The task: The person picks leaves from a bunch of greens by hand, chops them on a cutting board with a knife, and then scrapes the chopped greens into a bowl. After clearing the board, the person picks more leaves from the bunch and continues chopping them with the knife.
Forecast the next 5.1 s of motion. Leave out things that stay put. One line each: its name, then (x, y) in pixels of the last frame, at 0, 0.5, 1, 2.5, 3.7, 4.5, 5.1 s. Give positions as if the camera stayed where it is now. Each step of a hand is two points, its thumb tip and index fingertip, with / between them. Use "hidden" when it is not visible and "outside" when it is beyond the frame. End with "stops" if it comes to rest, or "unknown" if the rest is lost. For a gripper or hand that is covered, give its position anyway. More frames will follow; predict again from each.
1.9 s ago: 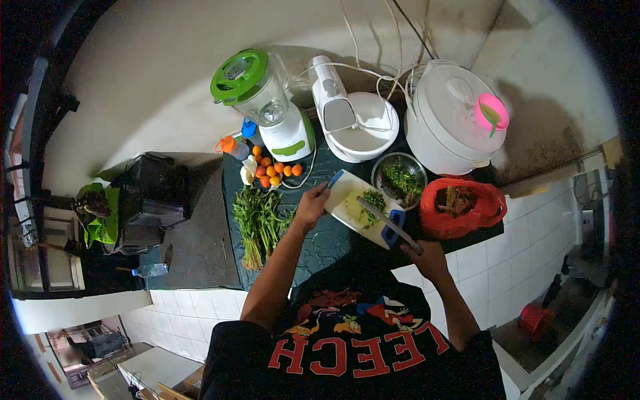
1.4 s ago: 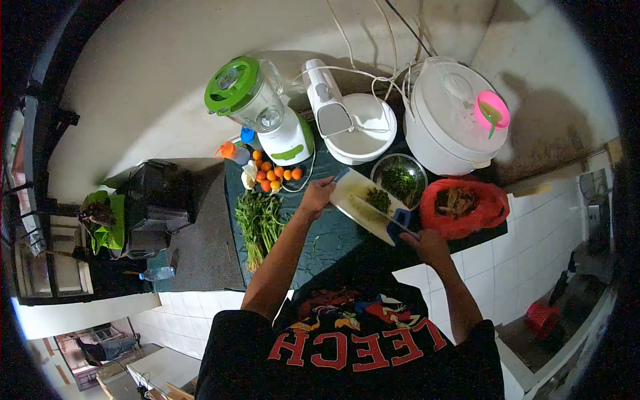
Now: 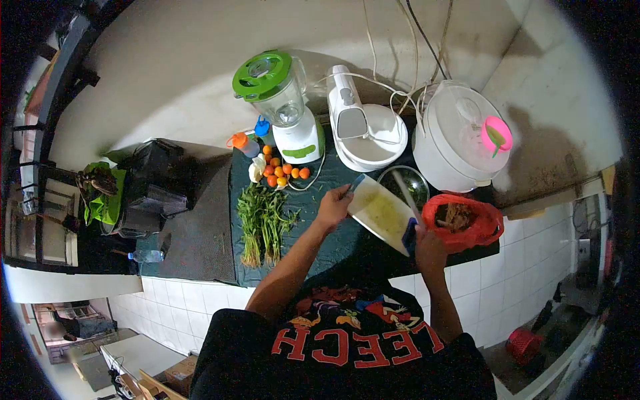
white cutting board with blue ends: (382, 213) (382, 217) (346, 242) (348, 237) stops
long knife with lavender handle: (411, 201) (405, 213) (378, 230) (357, 234) (361, 236) (348, 247) (358, 231)
single leafy green stalk: hidden hidden hidden hidden (331, 237) (334, 237) (322, 252)
left hand: (352, 191)/(351, 183) (352, 197)/(352, 189) (305, 236)/(308, 227) (276, 208)/(277, 203) (334, 238)/(334, 235) (336, 242)/(338, 238) (319, 250)/(319, 246)
right hand: (418, 224)/(425, 238) (416, 227)/(424, 239) (405, 249)/(416, 250) (385, 254)/(391, 247) (377, 250)/(385, 235) (373, 263)/(367, 248) (381, 247)/(378, 230)

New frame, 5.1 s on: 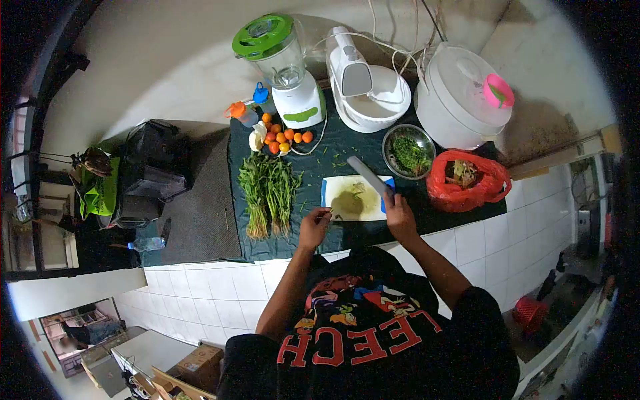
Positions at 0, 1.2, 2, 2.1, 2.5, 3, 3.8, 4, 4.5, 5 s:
single leafy green stalk: (333, 214) (355, 187) (353, 194) (352, 194) (355, 198) (332, 188) (342, 194) stops
left hand: (329, 213)/(329, 208) (350, 181)/(354, 179) (347, 195)/(347, 189) (347, 196)/(348, 190) (352, 197)/(354, 195) (327, 179)/(327, 179) (336, 191)/(336, 189) (333, 188)/(336, 188) (343, 193)/(342, 191) (346, 195)/(341, 190)
right hand: (393, 205)/(389, 188) (437, 173)/(439, 167) (360, 195)/(358, 186) (360, 197)/(360, 188) (361, 200)/(361, 194) (338, 154)/(338, 148) (348, 193)/(347, 185) (350, 193)/(348, 189) (347, 191)/(347, 190) (348, 191)/(351, 188)

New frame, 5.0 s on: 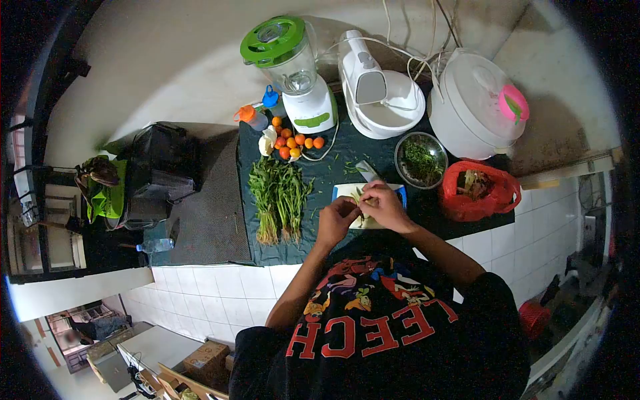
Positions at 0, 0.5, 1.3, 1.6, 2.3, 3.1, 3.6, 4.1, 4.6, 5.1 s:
single leafy green stalk: (359, 205) (346, 199) (350, 206) (350, 207) (341, 198) (346, 200) (344, 204) (344, 203) (334, 194) (335, 196)
left hand: (358, 207)/(354, 202) (344, 197)/(341, 193) (347, 203)/(343, 201) (348, 206)/(343, 201) (334, 193)/(333, 189) (341, 196)/(339, 194) (338, 198)/(337, 197) (338, 197)/(336, 195) (332, 191)/(329, 191) (329, 193)/(329, 190)
right hand: (361, 203)/(364, 200) (359, 164)/(360, 160) (355, 209)/(355, 203) (352, 212)/(358, 207) (353, 162)/(355, 161) (354, 200)/(354, 196) (351, 209)/(355, 205) (350, 206)/(351, 201) (355, 187)/(356, 184) (342, 200)/(342, 195)

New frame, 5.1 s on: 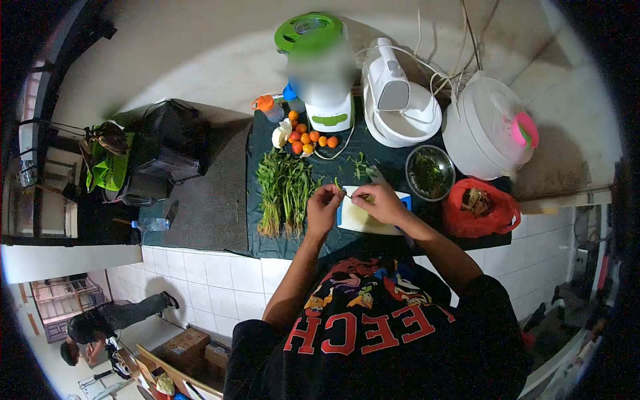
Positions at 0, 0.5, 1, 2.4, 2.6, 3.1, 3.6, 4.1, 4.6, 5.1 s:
long knife with lavender handle: (378, 177) (378, 177) (378, 177) (399, 202) (408, 215) (448, 207) (419, 205) (411, 232) (407, 232) (390, 271)
single leafy green stalk: (347, 195) (349, 201) (354, 203) (366, 210) (364, 205) (366, 202) (390, 211) (395, 218) (394, 221) (381, 232)
left hand: (342, 192)/(341, 189) (344, 197)/(342, 194) (351, 206)/(351, 203) (361, 211)/(366, 207) (359, 208)/(365, 206) (362, 203)/(363, 196) (384, 213)/(387, 204) (388, 217)/(391, 208) (387, 222)/(390, 212) (386, 244)/(391, 208)
right hand: (354, 199)/(354, 195) (357, 212)/(360, 208) (364, 196)/(364, 186) (408, 230)/(415, 219) (418, 232)/(426, 226) (433, 237)/(441, 214) (436, 231)/(405, 209) (427, 249)/(401, 219) (421, 252)/(402, 221) (414, 273)/(393, 238)

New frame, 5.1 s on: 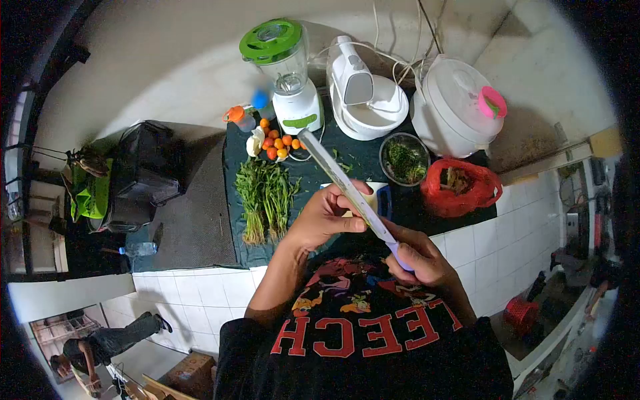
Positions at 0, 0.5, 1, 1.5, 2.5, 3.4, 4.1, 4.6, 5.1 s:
long knife with lavender handle: (355, 197) (357, 196) (351, 202) (350, 207) (343, 207) (343, 201) (342, 207) (345, 208) (355, 203)
single leafy green stalk: (360, 213) (362, 220) (363, 228) (365, 230) (368, 234) (368, 235) (371, 245) stops
left hand: (367, 223)/(367, 189) (360, 231)/(360, 209) (355, 231)/(358, 221) (353, 231)/(354, 220) (356, 232)/(358, 221) (354, 228)/(354, 219) (356, 234)/(355, 225) (357, 233)/(356, 229) (357, 231)/(359, 224)
right hand: (399, 245)/(373, 217) (398, 252)/(372, 223) (398, 252)/(368, 225) (394, 256)/(367, 226) (389, 256)/(370, 224) (385, 252)/(363, 222) (386, 255)/(363, 227) (389, 261)/(369, 230) (396, 257)/(389, 228)

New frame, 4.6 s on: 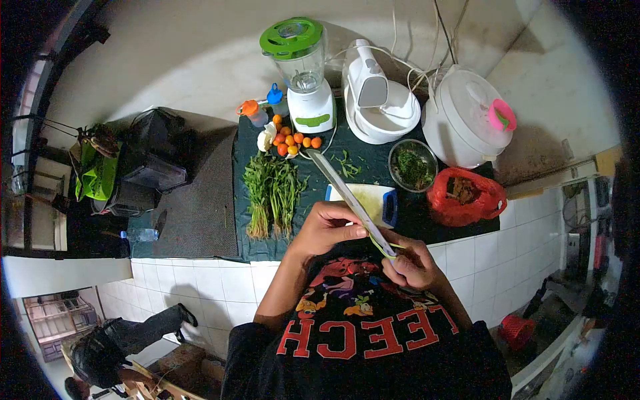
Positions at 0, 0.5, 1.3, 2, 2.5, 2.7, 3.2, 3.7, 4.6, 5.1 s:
long knife with lavender handle: (354, 205) (364, 200) (365, 202) (365, 200) (402, 175) (415, 179) (393, 227) (380, 236) (362, 233) (379, 230)
single leafy green stalk: (379, 246) (382, 243) (381, 246) (382, 248) (373, 215) (362, 200) (345, 196) (350, 201) (342, 199) (345, 202)
left hand: (364, 230)/(363, 226) (364, 228)/(366, 222) (369, 225)/(370, 224) (373, 230)/(374, 227) (368, 209)/(370, 204) (352, 192)/(353, 192) (339, 200)/(338, 195) (343, 207)/(347, 201) (331, 185)/(328, 174) (363, 204)/(364, 196)
right hand: (394, 260)/(375, 229) (400, 257)/(396, 227) (393, 258)/(376, 225) (394, 255)/(385, 223) (421, 229)/(401, 196) (430, 220)/(417, 197) (400, 249)/(400, 238) (381, 260)/(384, 251) (368, 258)/(369, 250) (381, 255)/(383, 249)

